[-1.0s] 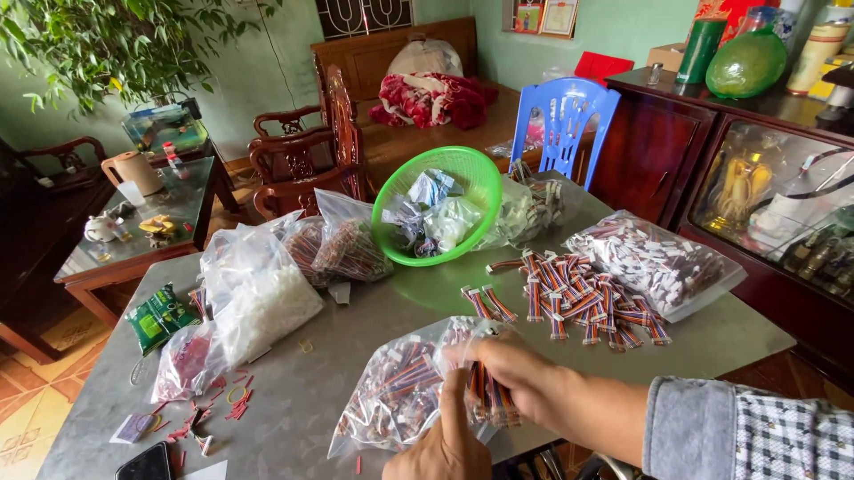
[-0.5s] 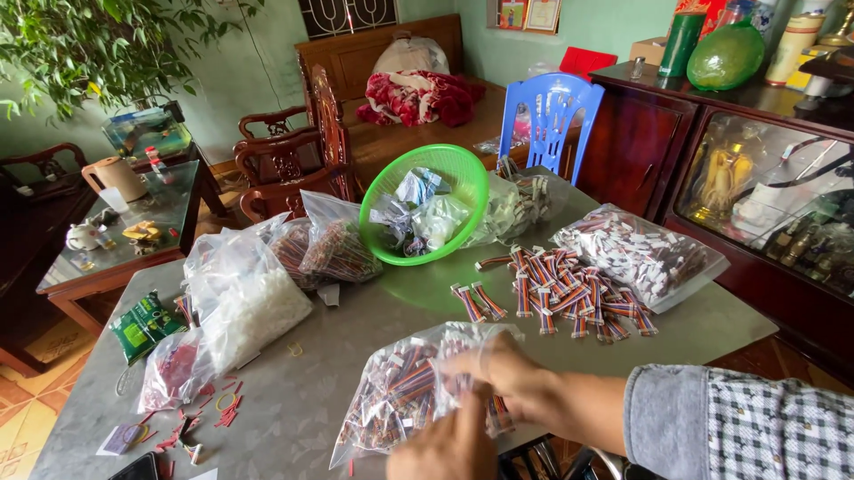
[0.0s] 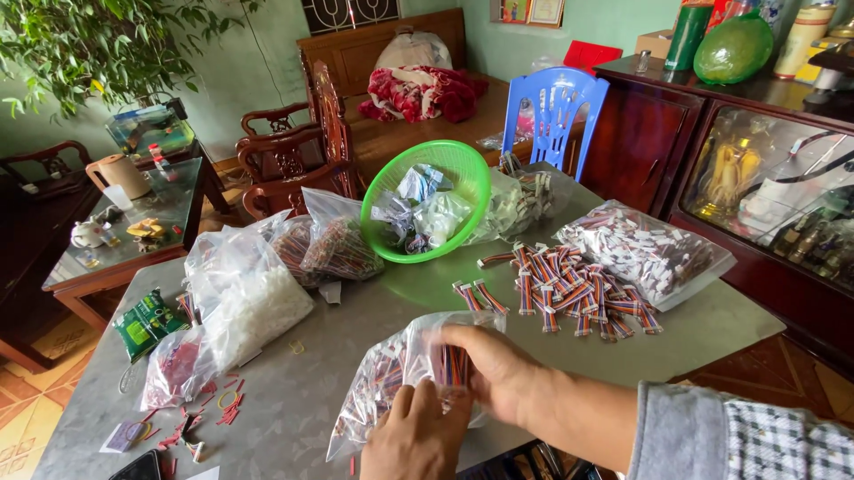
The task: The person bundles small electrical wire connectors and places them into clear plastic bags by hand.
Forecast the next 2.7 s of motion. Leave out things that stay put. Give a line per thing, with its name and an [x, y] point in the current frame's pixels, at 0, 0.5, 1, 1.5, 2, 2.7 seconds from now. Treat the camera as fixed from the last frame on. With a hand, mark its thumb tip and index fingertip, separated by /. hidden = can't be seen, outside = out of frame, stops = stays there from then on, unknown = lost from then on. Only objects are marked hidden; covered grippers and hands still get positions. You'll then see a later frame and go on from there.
clear plastic bag of wire connectors: [400, 380] [399, 378] [382, 373] [396, 367] [330, 312] [280, 295]
bundle of multicolored wire connectors: [454, 365] [428, 366] hidden hidden hidden hidden
small wire connector with white plugs: [470, 299] [470, 299] [470, 299] [470, 299] [470, 299] [451, 311]
left hand: [449, 418]/[459, 391] [391, 395]/[410, 400] [283, 339]/[313, 340] [382, 398]/[300, 290] [322, 320]/[305, 295] [336, 345]/[309, 330]
right hand: [427, 338]/[435, 341] [466, 350]/[498, 336] [436, 282]/[470, 301] [445, 283]/[475, 307] [457, 328]/[465, 293] [476, 321]/[467, 313]

